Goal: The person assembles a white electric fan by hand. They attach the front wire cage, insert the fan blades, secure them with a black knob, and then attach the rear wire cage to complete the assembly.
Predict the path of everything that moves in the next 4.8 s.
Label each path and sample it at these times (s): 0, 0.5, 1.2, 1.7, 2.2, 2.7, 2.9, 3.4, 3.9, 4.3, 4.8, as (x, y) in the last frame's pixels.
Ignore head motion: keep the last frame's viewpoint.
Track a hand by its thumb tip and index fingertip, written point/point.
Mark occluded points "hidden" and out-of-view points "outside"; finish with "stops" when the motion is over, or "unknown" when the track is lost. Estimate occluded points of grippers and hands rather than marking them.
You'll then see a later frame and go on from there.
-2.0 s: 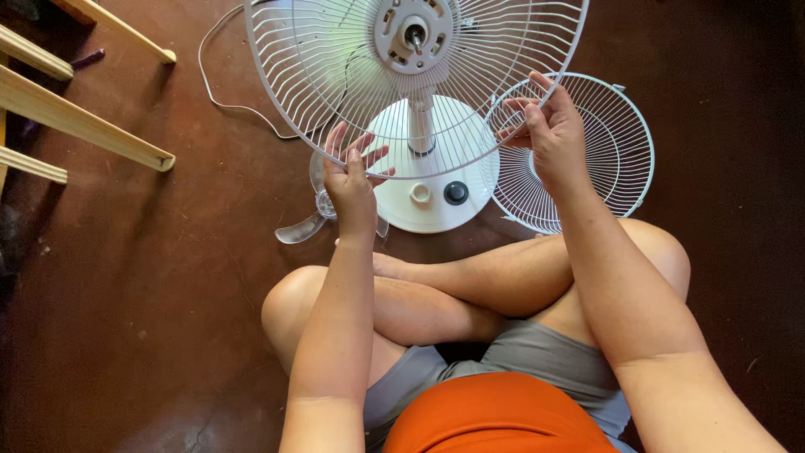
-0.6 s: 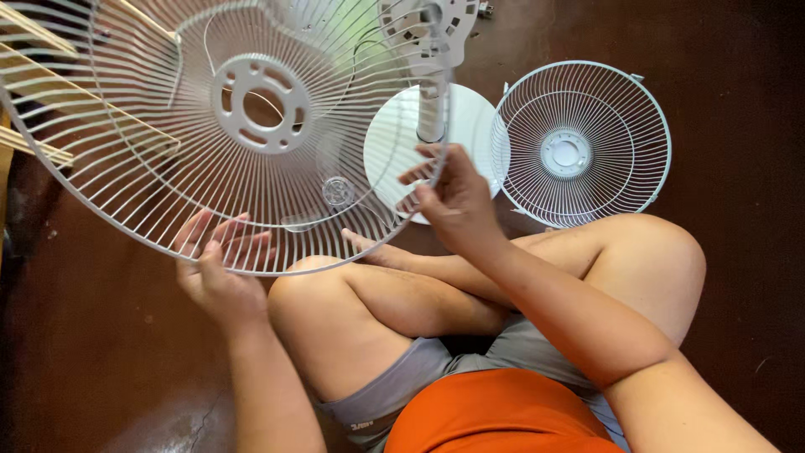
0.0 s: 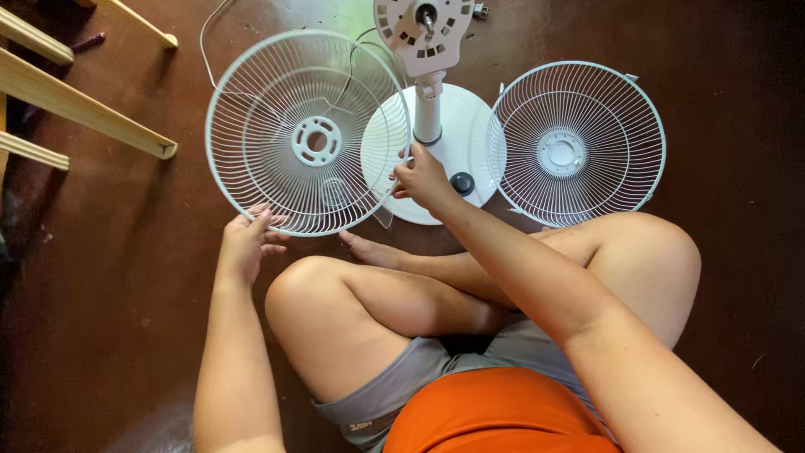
white wire fan cage with open slotted hub: (316, 141) (338, 158) (340, 161) (336, 161) (333, 164) (333, 164) (333, 164) (333, 164) (333, 164) (335, 162) (320, 154)
left hand: (266, 211)/(270, 206) (286, 208)/(293, 210) (289, 214)/(294, 219) (287, 213)/(290, 217) (326, 207)/(311, 206) (416, 233)/(401, 233) (408, 221)/(395, 223) (272, 175)/(268, 184) (255, 195)/(238, 198) (271, 208)/(271, 199) (259, 207)/(248, 199)
right hand: (397, 166)/(400, 157) (402, 171)/(403, 170) (399, 175)/(404, 172) (397, 173)/(406, 170) (459, 179)/(458, 171) (521, 172)/(513, 171) (516, 170)/(509, 168) (465, 162)/(461, 163) (400, 154)/(415, 173) (395, 167)/(400, 171) (385, 163)/(390, 155)

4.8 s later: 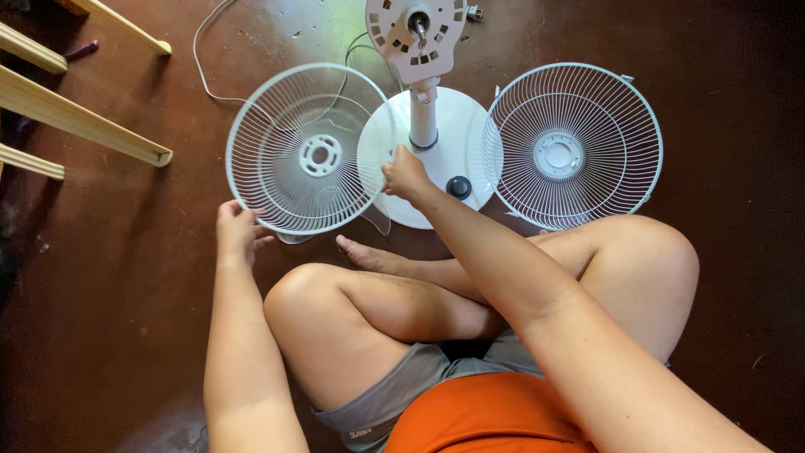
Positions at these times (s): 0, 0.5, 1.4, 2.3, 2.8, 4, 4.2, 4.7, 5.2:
white wire fan cage with open slotted hub: (320, 155) (253, 127) (396, 55) (421, 38) (419, 34) stops
left hand: (257, 209)/(247, 201) (195, 206)/(197, 191) (286, 168)/(267, 135) (322, 136)/(309, 106) (321, 127)/(309, 99) (349, 133)/(352, 119) (349, 133)/(353, 120) (343, 128)/(347, 116) (343, 133)/(345, 120)
right hand: (383, 164)/(389, 155) (351, 149)/(353, 126) (554, 145)/(555, 100) (554, 104)/(556, 67) (545, 95)/(550, 58) (545, 85)/(546, 59) (545, 91)/(546, 65) (541, 86)/(543, 58) (538, 95)/(542, 64)

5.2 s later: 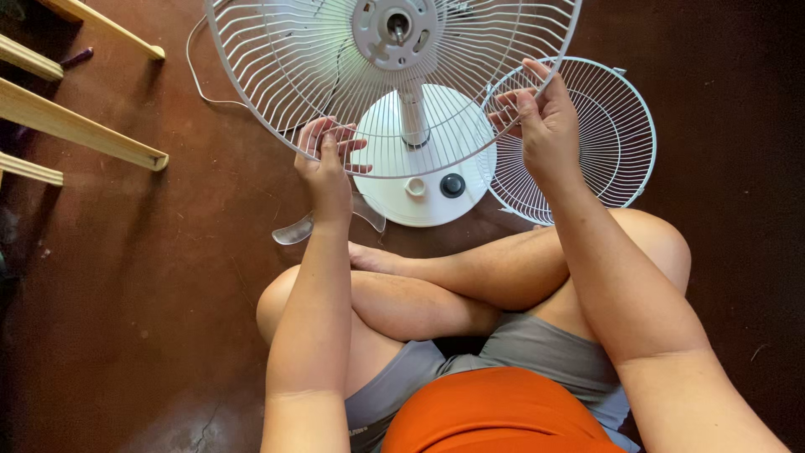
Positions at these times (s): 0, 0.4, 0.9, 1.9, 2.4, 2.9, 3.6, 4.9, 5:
white plastic lock nut: (415, 187) (415, 187) (415, 187) (415, 187) (415, 187) (410, 203) (404, 222) (398, 32) (399, 30)
left hand: (330, 132)/(333, 119) (331, 131)/(334, 118) (327, 127)/(331, 116) (342, 132)/(346, 122) stops
right hand: (522, 91)/(526, 61) (521, 86)/(525, 56) (520, 89)/(519, 65) (534, 73)/(529, 53) (516, 115)/(513, 113) (419, 193)/(408, 179) (413, 228)/(409, 214) (404, 60)/(413, 19) (396, 56)/(410, 15)

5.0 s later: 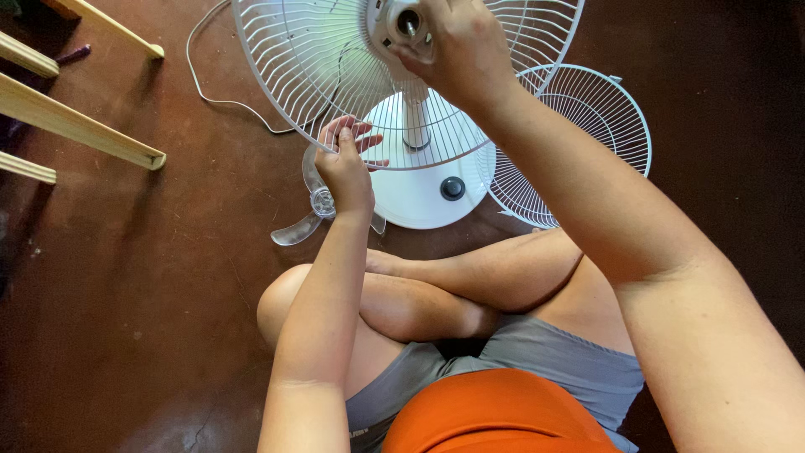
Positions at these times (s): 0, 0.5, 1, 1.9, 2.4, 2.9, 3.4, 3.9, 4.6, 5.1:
right hand: (402, 51)/(417, 9) (382, 43)/(422, 19) (397, 49)/outside (395, 53)/(425, 4) (393, 46)/(426, 23) (419, 49)/(411, 4) (389, 52)/(424, 24) (418, 51)/(417, 2) unknown

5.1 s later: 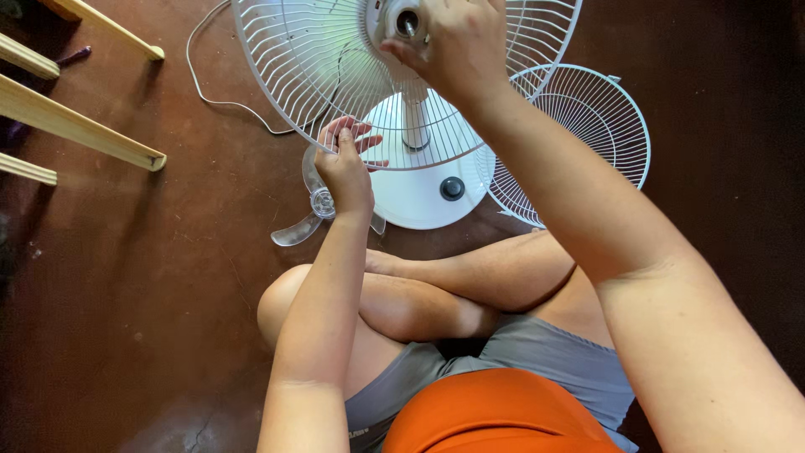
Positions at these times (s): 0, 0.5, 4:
right hand: (388, 51)/(426, 30) (411, 47)/(418, 4) (418, 43)/(394, 11)

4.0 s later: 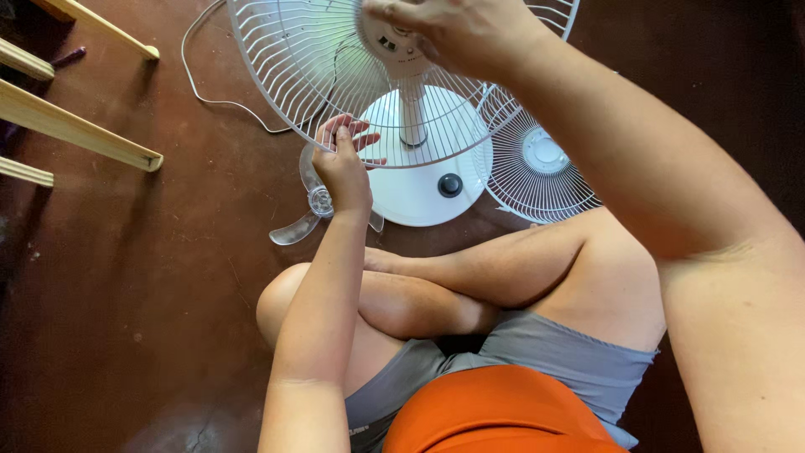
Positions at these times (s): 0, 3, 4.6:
right hand: (416, 39)/(392, 7) (387, 42)/(412, 9) (416, 42)/(412, 3)

